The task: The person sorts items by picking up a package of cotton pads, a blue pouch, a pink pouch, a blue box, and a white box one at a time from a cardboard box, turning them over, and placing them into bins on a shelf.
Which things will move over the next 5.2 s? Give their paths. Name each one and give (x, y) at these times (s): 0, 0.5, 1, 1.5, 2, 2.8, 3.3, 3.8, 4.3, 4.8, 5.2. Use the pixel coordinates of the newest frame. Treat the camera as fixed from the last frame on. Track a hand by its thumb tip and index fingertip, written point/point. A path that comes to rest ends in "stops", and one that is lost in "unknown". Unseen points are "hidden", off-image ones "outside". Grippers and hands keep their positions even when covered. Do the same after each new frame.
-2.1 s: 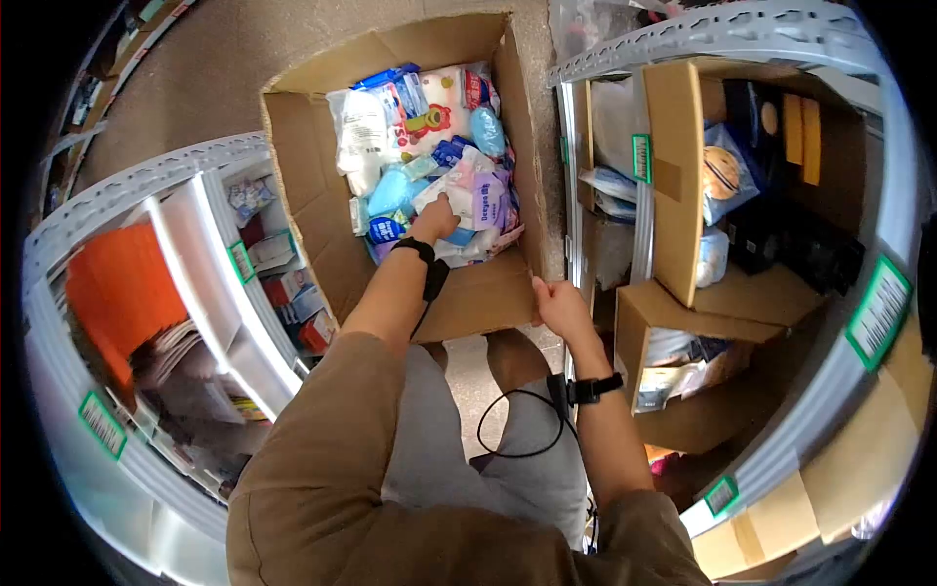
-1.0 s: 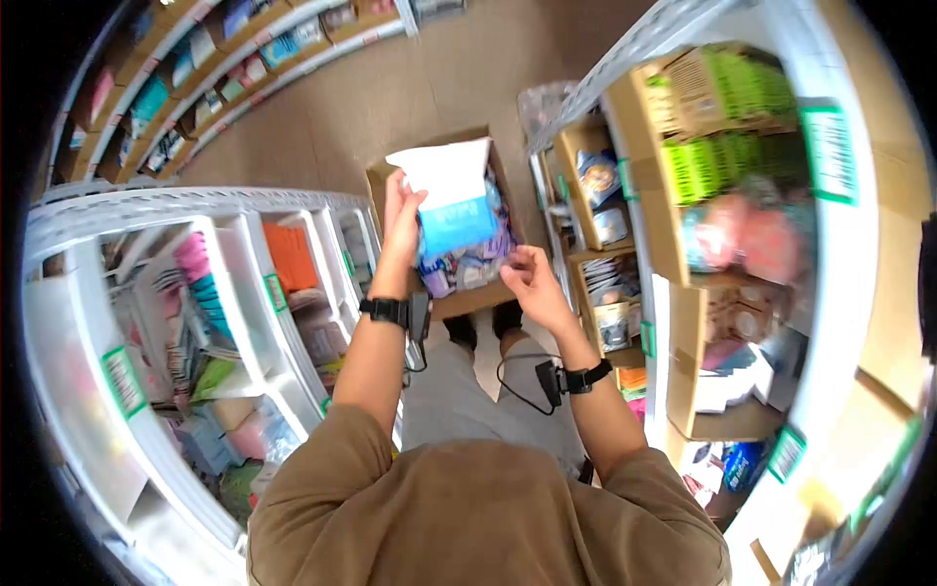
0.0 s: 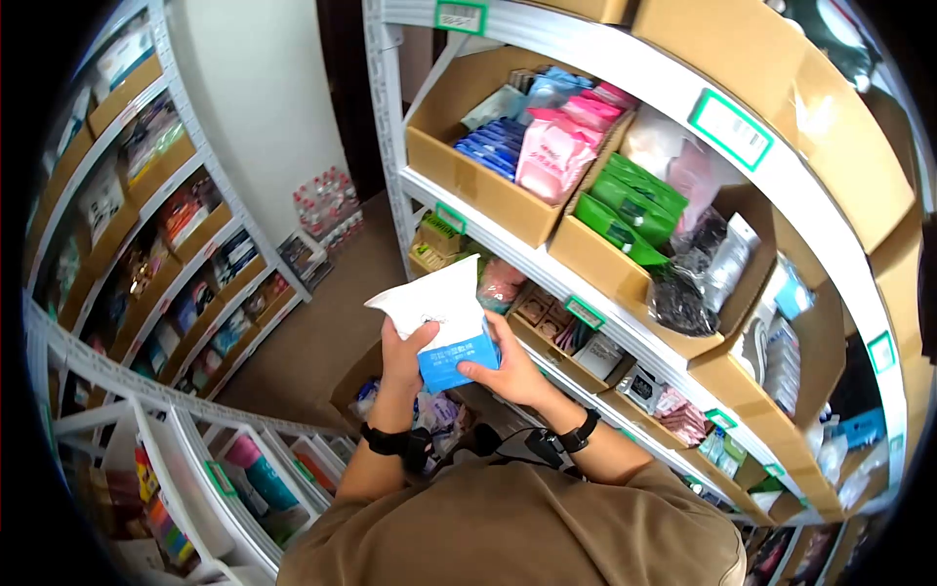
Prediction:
white and blue cotton pad package: (441, 325) (483, 337) (585, 371) (718, 430) (773, 443) (810, 483) (831, 522) (871, 499) (864, 481) (855, 469) (849, 474)
left hand: (435, 322)/(421, 292) (475, 321)/(465, 288) (588, 373)/(576, 322) (731, 441)/(720, 393) (762, 473)/(770, 423) (804, 504)/(812, 465) (822, 533)/(837, 502) (859, 491)/(871, 470) (846, 511)/(838, 497) (850, 511)/(836, 500) (845, 519)/(846, 511)
right hand: (461, 363)/(474, 309) (499, 375)/(516, 335) (605, 417)/(619, 372) (725, 475)/(736, 433) (774, 477)/(779, 448) (805, 515)/(814, 483) (824, 542)/(838, 518) (866, 500)/(879, 484) (863, 478)/(872, 458) (854, 470)/(863, 451) (871, 488)/(874, 479)

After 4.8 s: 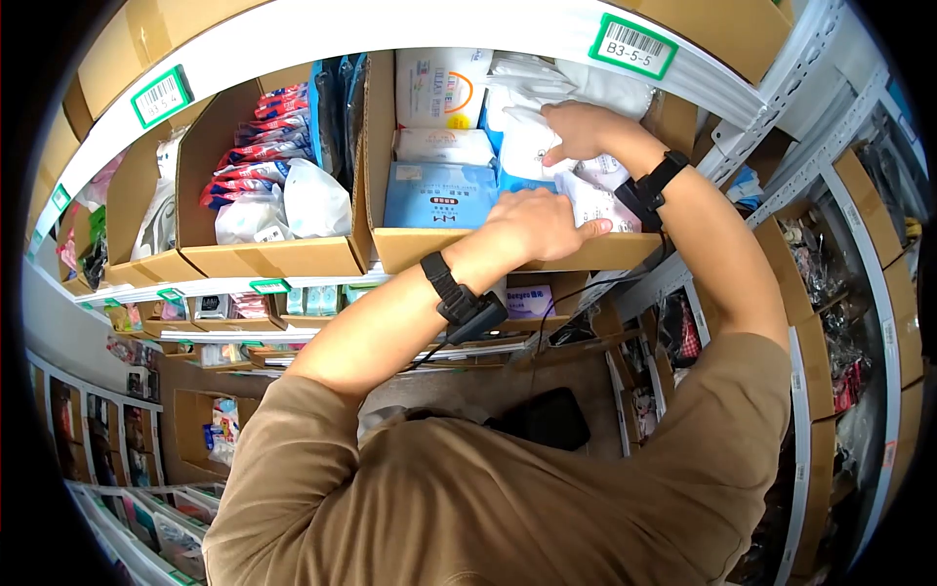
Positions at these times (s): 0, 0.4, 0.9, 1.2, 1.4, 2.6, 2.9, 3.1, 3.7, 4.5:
blue Deeyeo wipes pouch: hidden hidden hidden (254, 458) (254, 458) (254, 458) (255, 457) (256, 456) (259, 454) (178, 407)
left hand: (608, 222)/(549, 228) (526, 251)/(514, 233) (218, 403)/(221, 391) (148, 411)/(147, 405) (147, 420)/(147, 415) (235, 456)/(236, 460) (240, 451)/(239, 448) (247, 454)/(249, 453) (255, 457)/(257, 458) (181, 414)/(182, 410)
right hand: (556, 157)/(556, 119) (530, 134)/(533, 113) (194, 378)/(196, 378) (131, 409)/(134, 410) (125, 407)/(130, 409) (224, 415)/(228, 413) (230, 419)/(234, 416) (234, 416)/(239, 414) (236, 416)/(240, 414) (182, 406)/(186, 406)

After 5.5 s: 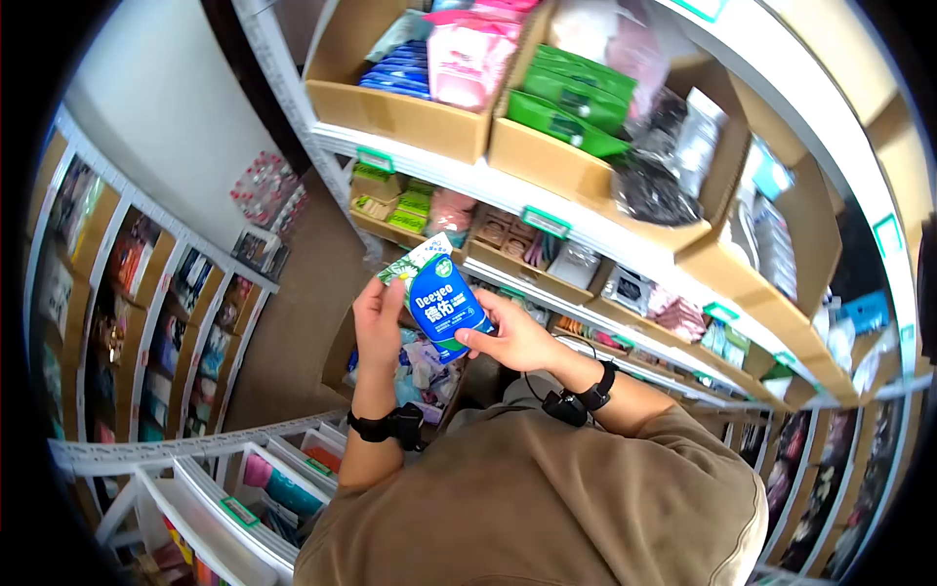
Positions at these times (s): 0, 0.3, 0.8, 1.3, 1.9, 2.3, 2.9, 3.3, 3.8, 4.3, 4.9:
blue Deeyeo wipes pouch: (441, 300) (524, 310) (720, 350) (792, 384) (806, 395) (818, 416) (814, 424) (803, 423) (789, 422) (757, 371) (727, 359)
cardboard bin of blue and green wipes: (728, 349) (728, 349) (728, 349) (728, 349) (728, 349) (728, 349) (728, 349) (730, 351) (731, 357) (742, 387) (769, 392)
left hand: (398, 279)/(408, 269) (466, 263)/(483, 266) (675, 299)/(678, 288) (763, 343)/(759, 349) (782, 364)/(769, 370) (798, 386)/(788, 392) (788, 401)/(781, 404) (731, 375)/(733, 353) (713, 372)/(712, 368) (703, 402)/(704, 399) (690, 428)/(688, 418)
right hand: (458, 332)/(455, 310) (522, 343)/(520, 319) (686, 369)/(687, 350) (762, 398)/(763, 381) (774, 406)/(775, 398) (797, 422)/(794, 405) (792, 425)/(788, 410) (777, 418)/(775, 403) (769, 408)/(764, 397) (740, 358)/(741, 340) (714, 327)/(718, 314)

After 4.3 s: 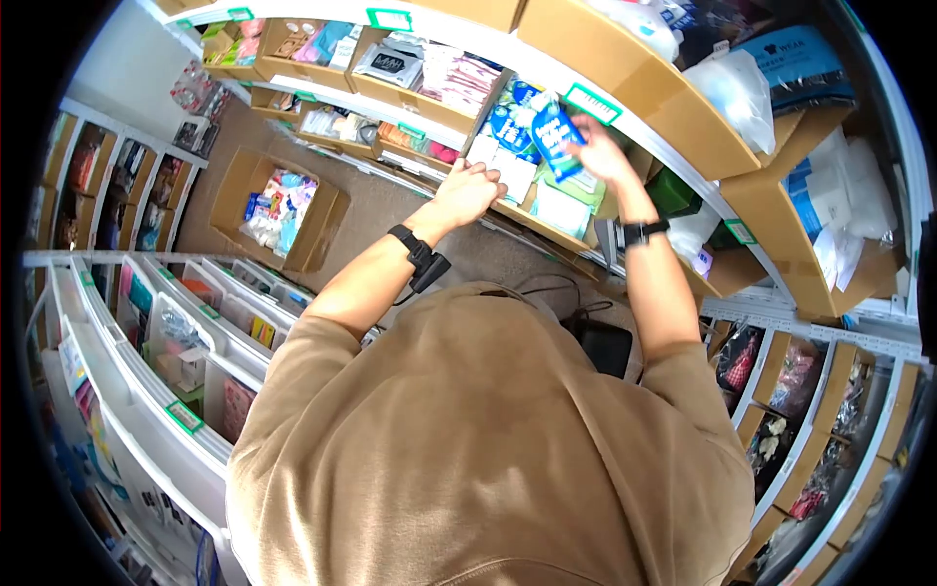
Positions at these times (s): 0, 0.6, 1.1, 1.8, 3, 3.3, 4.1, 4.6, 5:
blue Deeyeo wipes pouch: (556, 138) (513, 128) (522, 105) (522, 105) hidden hidden hidden hidden hidden
pink and white pouch: hidden hidden hidden hidden (294, 207) (294, 207) (286, 195) (195, 163) (151, 126)
purple Deeyeo tissue pack: hidden hidden hidden hidden (307, 194) (307, 194) (296, 189) (208, 139) (180, 89)
cardboard bin of blue and green wipes: (539, 168) (547, 145) stops
left hand: (491, 197)/(494, 194) (469, 233)/(469, 220) (490, 223)/(504, 205) (480, 183)/(475, 166) (274, 213)/(277, 218) (289, 200)/(290, 205) (287, 192)/(284, 195) (187, 155)/(187, 160) (141, 139)/(139, 139)
right hand: (560, 142)/(568, 122) (528, 109)/(534, 92) (540, 264)/(540, 234) (541, 196)/(541, 180) (300, 187)/(304, 182) (306, 178)/(313, 171) (312, 179)/(317, 171) (212, 134)/(215, 132) (176, 103)/(179, 97)

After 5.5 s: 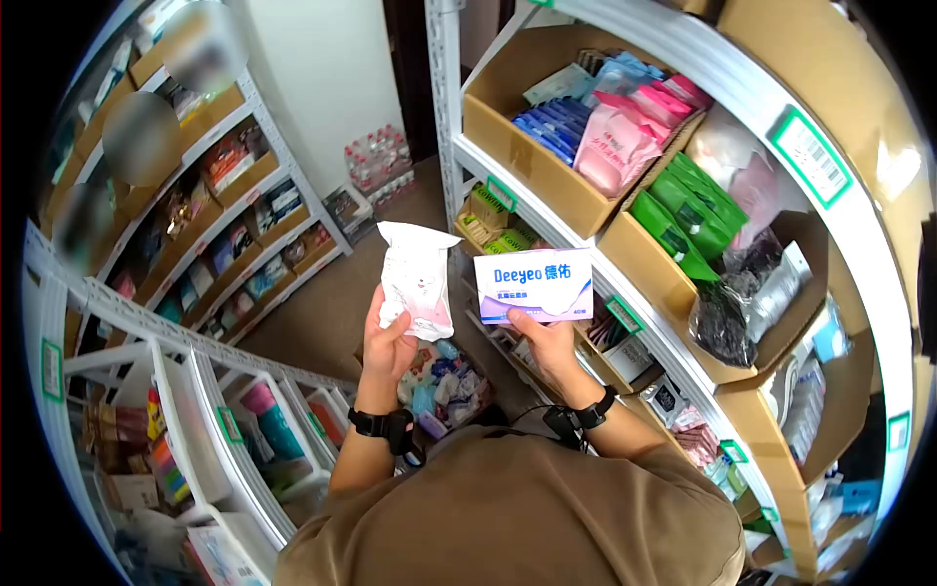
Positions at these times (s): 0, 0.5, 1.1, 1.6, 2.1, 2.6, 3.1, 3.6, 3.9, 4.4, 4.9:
pink and white pouch: (417, 280) (468, 283) (526, 327) (578, 337) (672, 440) (732, 494) (744, 492) (769, 536) (782, 558) hidden (842, 535)
purple Deeyeo tissue pack: (534, 286) (578, 313) (625, 352) (674, 403) (730, 479) (759, 516) (771, 533) (781, 559) (780, 584) outside outside
left hand: (406, 310)/(396, 268) (441, 319)/(447, 268) (460, 320)/(527, 298) (538, 347)/(592, 312) (681, 442)/(705, 411) (752, 487)/(762, 483) (770, 488)/(772, 493) (788, 543)/(793, 526) (792, 578)/(804, 549) unknown
right hand: (515, 308)/(519, 283) (567, 331)/(571, 305) (611, 370)/(619, 348) (658, 421)/(671, 399) (717, 493)/(729, 475) (749, 529)/(760, 513) (765, 543)/(775, 530) (772, 568)/(789, 557) outside/(785, 582) outside outside

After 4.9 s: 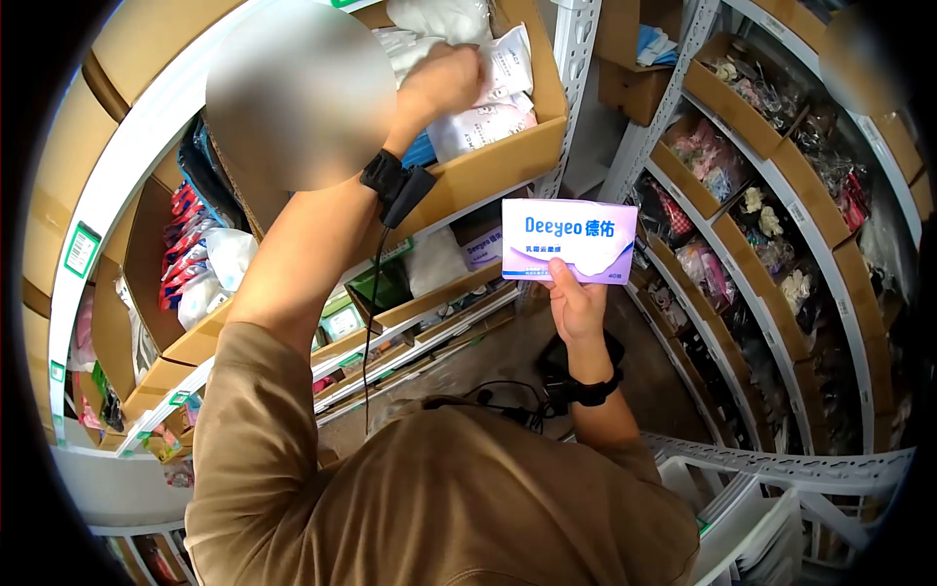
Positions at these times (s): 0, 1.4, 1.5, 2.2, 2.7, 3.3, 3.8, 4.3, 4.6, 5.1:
pink and white pouch: (502, 66) hidden hidden hidden hidden hidden (539, 72) stops
purple Deeyeo tissue pack: (568, 242) (449, 296) (443, 293) (503, 262) (504, 263) (494, 271) (482, 273) (492, 275) (489, 263) (483, 261)
left hand: (473, 75)/(474, 71) (419, 306)/(412, 292) (412, 303)/(404, 294) (474, 266)/(474, 247) (484, 268)/(489, 248) (416, 334)/(417, 320) (404, 350)/(401, 341) stops
right hand: (555, 260)/(569, 223) (479, 292)/(483, 260) (481, 283)/(481, 258) (487, 308)/(487, 294) (482, 316)/(483, 300) (489, 280)/(484, 262) (476, 264)/(474, 250) (490, 273)/(496, 253) (490, 256)/(503, 245) (487, 269)/(487, 235)

